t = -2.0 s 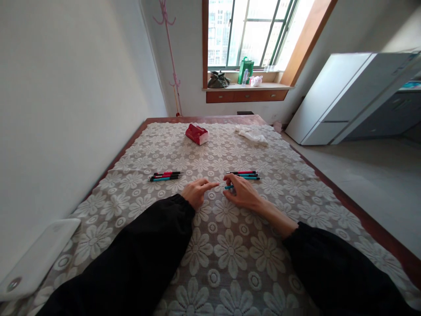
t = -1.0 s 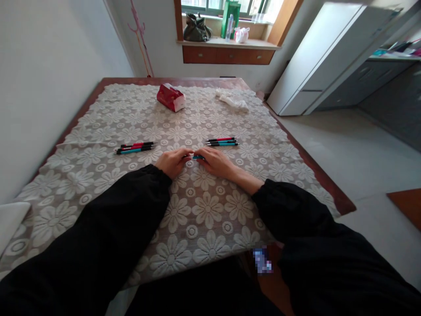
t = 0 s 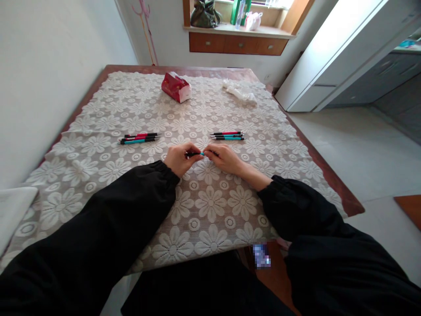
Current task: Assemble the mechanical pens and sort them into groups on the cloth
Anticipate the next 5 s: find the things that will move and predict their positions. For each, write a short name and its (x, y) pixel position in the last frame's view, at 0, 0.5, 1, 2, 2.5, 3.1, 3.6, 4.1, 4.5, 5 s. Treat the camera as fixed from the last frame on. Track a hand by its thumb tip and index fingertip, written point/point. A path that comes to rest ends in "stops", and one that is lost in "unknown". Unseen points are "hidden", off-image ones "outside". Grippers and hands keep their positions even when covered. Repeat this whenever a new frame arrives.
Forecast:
teal and black pen: (201, 154) (202, 153) (203, 152) (202, 152) (203, 151) (203, 149) (202, 150) (203, 152) (203, 149) (203, 146)
left hand: (203, 157)/(199, 154) (203, 155)/(198, 154) (202, 152)/(195, 152) (200, 154)/(200, 151) (200, 153)/(199, 151) (199, 151)/(199, 149) (199, 152)/(198, 150) (199, 153)/(199, 151) (198, 151)/(197, 149) (195, 141)/(189, 158)
right hand: (204, 153)/(205, 157) (205, 151)/(205, 155) (206, 155)/(204, 152) (206, 153)/(205, 153) (206, 151)/(204, 153) (205, 152)/(203, 149) (206, 151)/(206, 153) (206, 150)/(207, 153) (206, 150)/(208, 152) (209, 146)/(207, 147)

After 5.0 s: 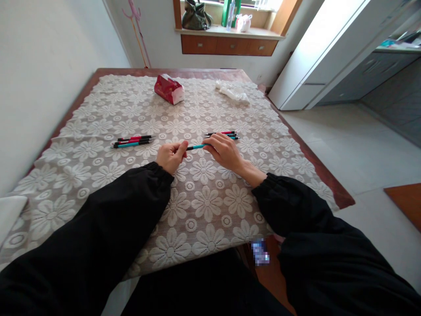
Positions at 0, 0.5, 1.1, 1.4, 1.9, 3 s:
teal and black pen: (198, 147) (195, 143) (199, 142) (205, 142) (205, 141) (197, 148)
left hand: (189, 142)/(184, 159) (180, 136)/(176, 155) (186, 141)/(181, 156) (193, 149)/(189, 159) (193, 150)/(190, 160) (183, 138)/(172, 156)
right hand: (203, 147)/(202, 148) (206, 144)/(206, 144) (210, 136)/(214, 148) (217, 130)/(210, 134) (225, 121)/(209, 137) (205, 145)/(216, 153)

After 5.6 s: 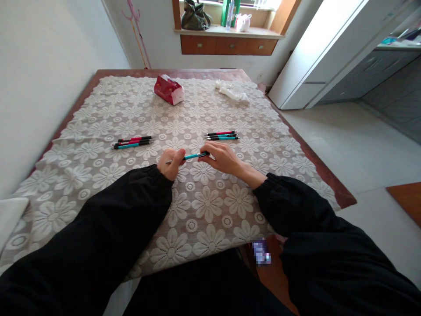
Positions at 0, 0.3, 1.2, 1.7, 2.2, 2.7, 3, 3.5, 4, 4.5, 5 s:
teal and black pen: (191, 156) (192, 159) (191, 158) (200, 144) (221, 141) stops
teal and black pen: (131, 146) (131, 146) (131, 146) (131, 146) (131, 146) (131, 146) (131, 146) (138, 143) (153, 140) (187, 156) hidden
left hand: (183, 148)/(176, 167) (185, 153)/(178, 170) (184, 151)/(180, 168) (184, 143)/(175, 162) (186, 143)/(173, 159) (186, 144)/(173, 159) (178, 142)/(169, 152) (140, 148)/(139, 144) (155, 143)/(156, 140) (196, 159)/(193, 156) (189, 157)/(189, 156)
right hand: (197, 158)/(202, 157) (198, 160)/(203, 162) (197, 160)/(203, 161) (210, 145)/(207, 146) (228, 140)/(227, 141) (230, 140)/(231, 139) (230, 138)/(231, 138) (228, 135)/(228, 134) (218, 136)/(218, 137) (199, 158)/(200, 159) (193, 155)/(196, 157)

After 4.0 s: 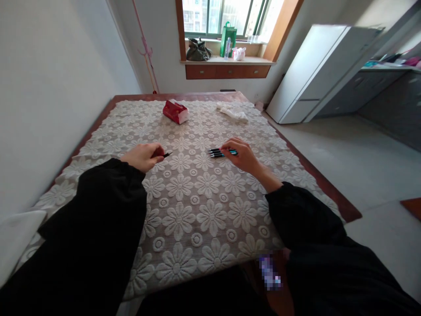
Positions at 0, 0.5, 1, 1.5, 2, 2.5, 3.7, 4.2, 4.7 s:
teal and black pen: (162, 156) (192, 171) hidden hidden hidden hidden (198, 167) (197, 166) hidden
left hand: (164, 159)/(165, 156) (201, 174)/(198, 171) (194, 171)/(194, 170) (194, 171)/(193, 175) (194, 168)/(192, 176) (195, 171)/(191, 177) (196, 168)/(194, 167) (195, 165)/(194, 165) (190, 164)/(189, 170)
right hand: (221, 152)/(221, 153) (204, 172)/(204, 174) (198, 170)/(200, 172) (200, 171)/(200, 173) (202, 171)/(200, 171) (203, 171)/(202, 172) (199, 169)/(198, 167) (199, 167)/(198, 167) (203, 165)/(201, 167)

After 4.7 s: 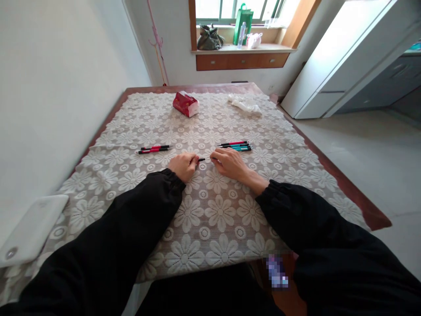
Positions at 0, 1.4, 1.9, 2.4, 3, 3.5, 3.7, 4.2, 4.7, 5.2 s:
left hand: (198, 158)/(198, 164) (200, 164)/(199, 159) (200, 157)/(201, 159) (200, 164)/(202, 160) (196, 164)/(202, 159) (196, 163)/(203, 160) (197, 165)/(203, 159) (192, 166)/(202, 159) (199, 165)/(203, 161) (197, 164)/(200, 159)

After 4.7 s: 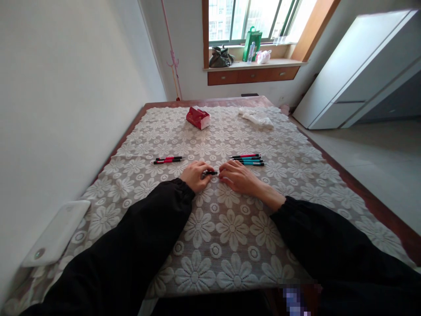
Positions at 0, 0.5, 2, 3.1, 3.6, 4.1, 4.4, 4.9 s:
teal and black pen: hidden hidden (214, 168) (214, 172) (205, 160) (211, 170) (214, 174) (215, 174)
thin white pen refill: (221, 175) (221, 175) hidden hidden hidden (226, 161) (229, 161) (233, 166)
left hand: (210, 176)/(214, 172) (208, 175)/(212, 170) (213, 173)/(215, 169) (214, 176)/(218, 170) (205, 168)/(207, 161) (208, 173)/(212, 170) (214, 178)/(217, 173) (216, 179)/(218, 173)
right hand: (221, 178)/(219, 179) (226, 170)/(226, 172) (228, 165)/(223, 163) (222, 170)/(223, 168) (223, 174)/(221, 176) (227, 162)/(225, 163) (224, 168)/(225, 166) (225, 169)/(222, 168)

